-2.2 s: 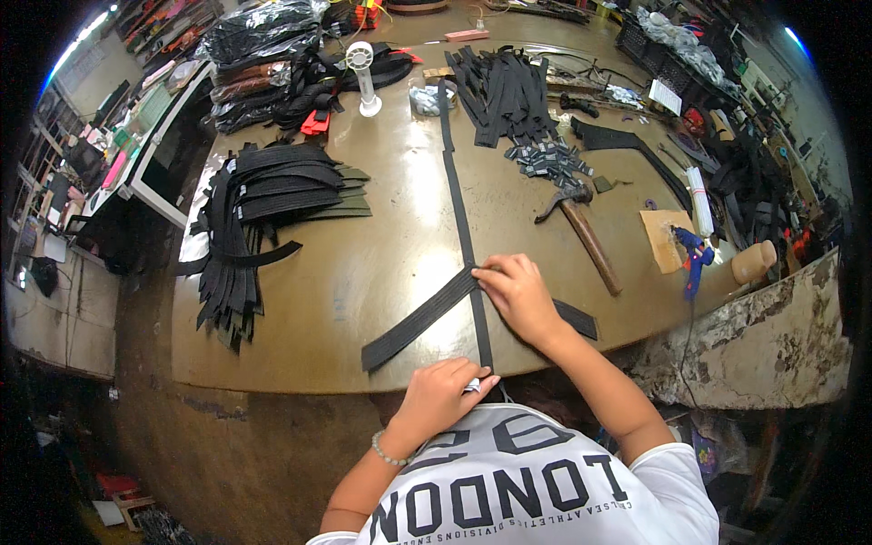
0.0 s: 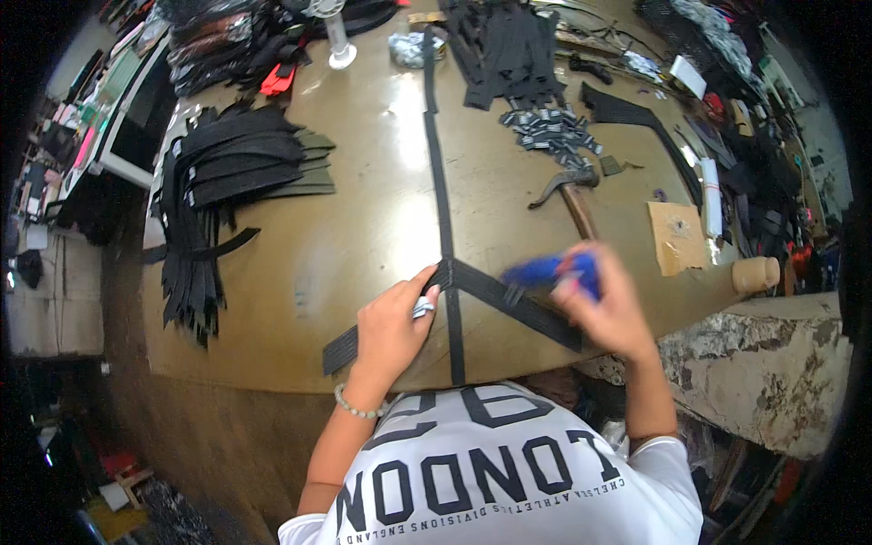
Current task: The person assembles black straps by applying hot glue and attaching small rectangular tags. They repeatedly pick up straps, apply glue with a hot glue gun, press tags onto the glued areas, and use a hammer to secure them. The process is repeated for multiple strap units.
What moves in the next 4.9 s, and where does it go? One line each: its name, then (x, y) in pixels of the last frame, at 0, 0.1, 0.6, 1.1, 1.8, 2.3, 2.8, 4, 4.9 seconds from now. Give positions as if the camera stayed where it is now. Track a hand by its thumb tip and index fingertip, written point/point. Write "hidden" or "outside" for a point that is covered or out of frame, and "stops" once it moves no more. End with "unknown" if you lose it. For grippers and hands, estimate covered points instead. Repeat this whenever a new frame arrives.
black V-shaped strap assembly: (448, 272) (452, 271) (456, 271) (457, 274) (466, 281) (466, 281) (466, 281) (466, 281) (449, 274)
blue hot glue gun: (564, 271) (701, 223) (703, 249) stops
bunch of small white tags: (422, 308) (419, 308) (414, 307) (416, 306) (425, 287) (395, 272) (411, 290) (373, 290) (413, 282)
small black tag: hidden hidden hidden (589, 143) (462, 262) (435, 253) (444, 271) (410, 276) (435, 268)
small black tag: hidden hidden hidden hidden (467, 262) (409, 238) (409, 238) (429, 211) hidden
left hand: (437, 292)/(433, 268) (437, 291)/(433, 268) (429, 290)/(428, 269) (434, 291)/(434, 275) (457, 273)/(448, 266) (429, 255)/(427, 255) (446, 276)/(441, 273) (405, 275)/(405, 276) (436, 272)/(427, 259)
right hand: (575, 280)/(589, 251) (693, 226)/(708, 226) (587, 153)/(592, 153) (587, 145)/(591, 154) (475, 276)/(466, 262) (511, 211)/(505, 206) (451, 280)/(443, 267) (421, 228)/(423, 216) (461, 384)/(454, 365)

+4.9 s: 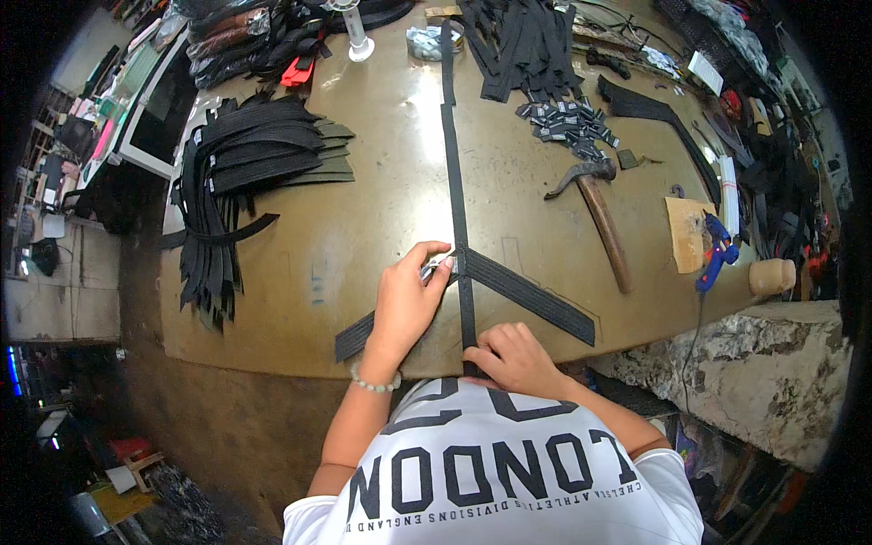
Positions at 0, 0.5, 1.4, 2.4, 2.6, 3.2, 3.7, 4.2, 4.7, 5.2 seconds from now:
black V-shaped strap assembly: (463, 260) (456, 266) (458, 264) (461, 263) (457, 265) (457, 263) (474, 247) (487, 256) (477, 256) (477, 267)
wooden-handled claw hammer: (601, 221) (601, 221) (601, 221) (601, 221) (594, 207) (524, 287) (602, 234) (622, 236) stops
narrow black webbing strip: (447, 64) (447, 64) (447, 64) (447, 64) (447, 64) (447, 64) (452, 80) (508, 103) (490, 153) (490, 204)
bunch of small white tags: (429, 270) (436, 273) (439, 274) (437, 285) (436, 288) (417, 302) (462, 295) (457, 284) (452, 271) (451, 269)
small black tag: (451, 256) (455, 263) (455, 264) hidden hidden (454, 267) (481, 250) hidden hidden hidden
left hand: (452, 261)/(444, 248) (454, 269)/(448, 256) (459, 271)/(451, 261) (455, 274)/(454, 256) (452, 278)/(449, 258) (431, 289)/(423, 276) (476, 287)/(469, 275) (476, 280)/(468, 250) (464, 276)/(451, 267) (463, 273)/(457, 251)
right hand: (473, 374)/(467, 354) (490, 324)/(467, 305) (472, 249)/(469, 242) (491, 301)/(471, 276) (583, 217)/(601, 195) (514, 308)/(525, 307) (609, 238)/(615, 219) (493, 252)/(510, 262) (493, 298)/(470, 273) (500, 310)/(486, 292)

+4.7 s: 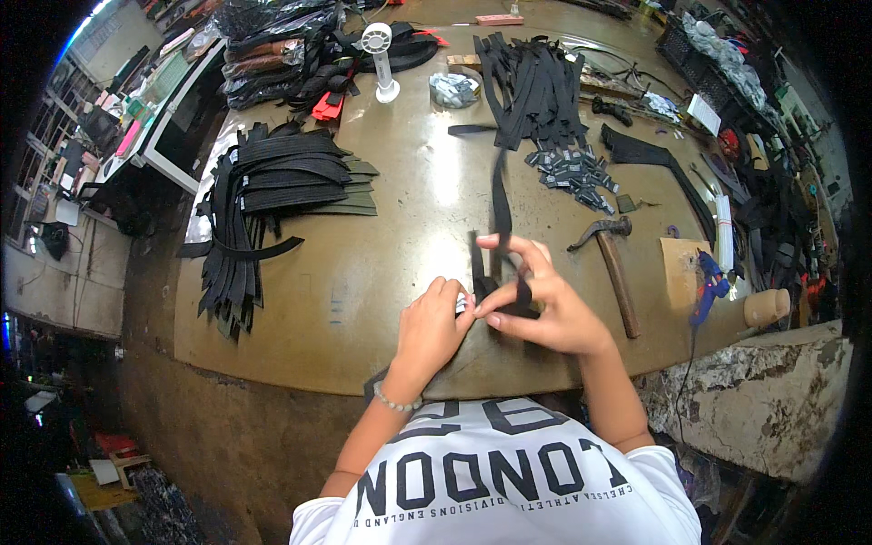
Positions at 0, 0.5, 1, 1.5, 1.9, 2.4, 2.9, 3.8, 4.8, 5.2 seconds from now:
black V-shaped strap assembly: (485, 289) (484, 301) (483, 304) (486, 302) (497, 306) (489, 303) (485, 298) (491, 297) stops
blue hot glue gun: (711, 282) (711, 282) (711, 282) (711, 282) (711, 282) (711, 282) (711, 282) (543, 275) (671, 262) (697, 284)
narrow black webbing strip: (500, 198) (498, 244) (499, 252) (499, 252) (512, 252) (503, 262) (528, 149) stops
bunch of small white tags: (461, 304) (460, 302) (467, 313) (447, 308) (462, 316) (463, 336) (450, 333) (462, 329) (450, 326) (449, 320)
left hand: (471, 309)/(460, 300) (470, 305)/(466, 285) (469, 304)/(478, 288) (465, 292)/(457, 290) (490, 304)/(499, 315) (492, 332)/(489, 329) (464, 325)/(458, 312) (473, 325)/(467, 309) (460, 320)/(459, 304) (429, 280)/(456, 256)
right hand: (497, 327)/(478, 303) (503, 341)/(491, 323) (488, 384)/(501, 382) (528, 360)/(520, 355) (478, 363)/(488, 358) (520, 288)/(498, 289) (616, 246)/(599, 221) (537, 288)/(554, 270) (666, 275)/(667, 272) (672, 297)/(669, 308)

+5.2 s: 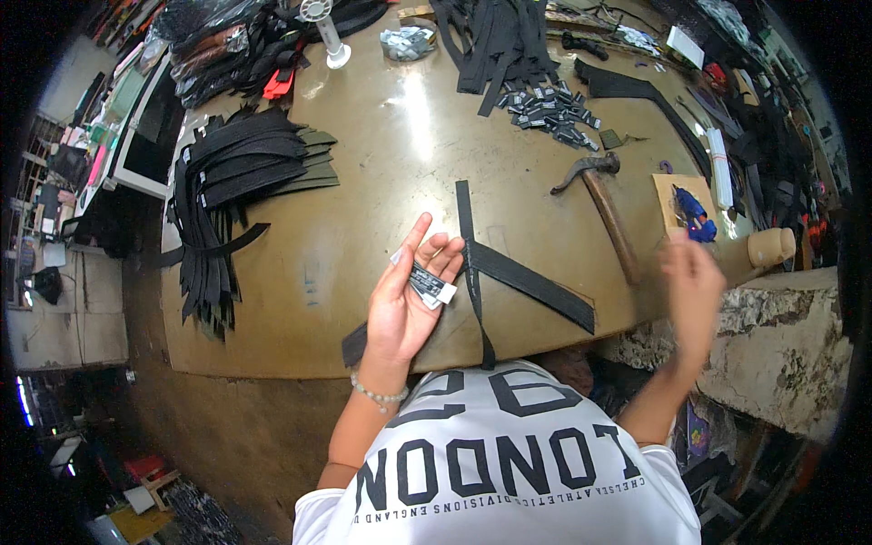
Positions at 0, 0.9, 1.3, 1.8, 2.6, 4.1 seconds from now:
bunch of small white tags: (428, 285) (429, 302) (417, 299) (429, 295) (440, 279) (434, 268)
left hand: (399, 245)/(428, 215) (466, 281)/(460, 267) (457, 279)/(455, 272) (466, 285)/(475, 292) (466, 267)/(453, 269) (457, 266)/(447, 258)
right hand: (672, 238)/(670, 250) (482, 283)/(487, 273) (493, 281)/(489, 251) (504, 292)/(492, 273) (481, 267)/(491, 271) (477, 259)/(491, 264)

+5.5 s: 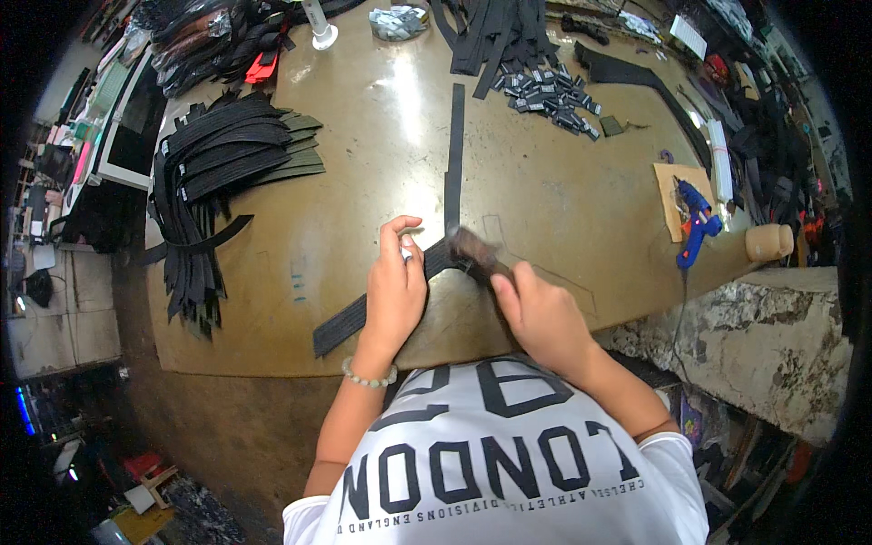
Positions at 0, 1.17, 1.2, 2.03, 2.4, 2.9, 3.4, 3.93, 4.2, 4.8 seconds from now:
black V-shaped strap assembly: (447, 253) (470, 252) (468, 246) (202, 227) (195, 208) (106, 91) hidden hidden hidden hidden
blue hot glue gun: (698, 218) (698, 218) (699, 218) hidden hidden hidden (739, 275) (717, 237) stops
wooden-handled claw hammer: (496, 271) (650, 242) stops
bunch of small white tags: (406, 249) (420, 257) (417, 249) (203, 239) (159, 239) (73, 163) (140, 192) hidden hidden hidden
small white printed tag: hidden (483, 262) (481, 256) (190, 232) (184, 213) (97, 94) hidden hidden hidden hidden
bundle of white glue sticks: (719, 159) (719, 159) (719, 159) (719, 159) (719, 159) (719, 159) (719, 159) (719, 159) (719, 159) (744, 139)
left hand: (411, 241)/(413, 225) (430, 258)/(421, 248) (430, 250)/(422, 243) (183, 241)/(186, 235) (169, 232)/(173, 231) (80, 146)/(85, 137) (144, 180)/(132, 172) unknown
right hand: (500, 287)/(523, 287) (694, 258)/(681, 256) (697, 262)/(681, 260) (697, 295)/(699, 290) (627, 211)/(630, 211) (635, 208)/(638, 212) (718, 282)/(729, 284) (755, 250)/(754, 239) (725, 171)/(725, 180) (758, 151)/(755, 154)

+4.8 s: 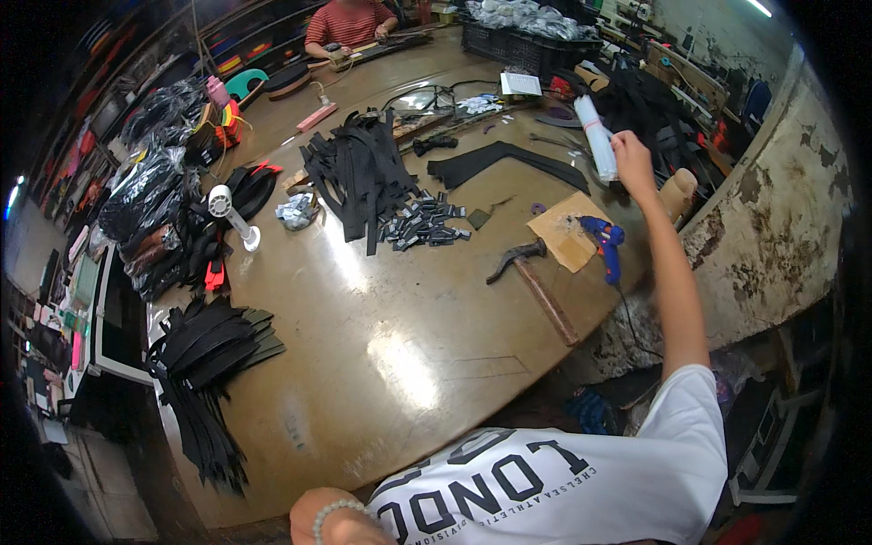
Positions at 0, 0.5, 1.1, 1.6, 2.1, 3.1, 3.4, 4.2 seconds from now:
bundle of white glue sticks: (597, 138) (376, 372) (256, 392) (629, 163) (607, 191) stops
single translucent glue stick: hidden hidden (463, 289) (639, 130) (673, 258) (655, 260) stops
right hand: (612, 137)/(614, 140) (429, 375)/(433, 368) (487, 352)/(496, 349) (630, 187)/(654, 193) (635, 241)/(632, 233) (638, 301)/(646, 297) (545, 385)/(550, 380) (546, 388)/(547, 381)

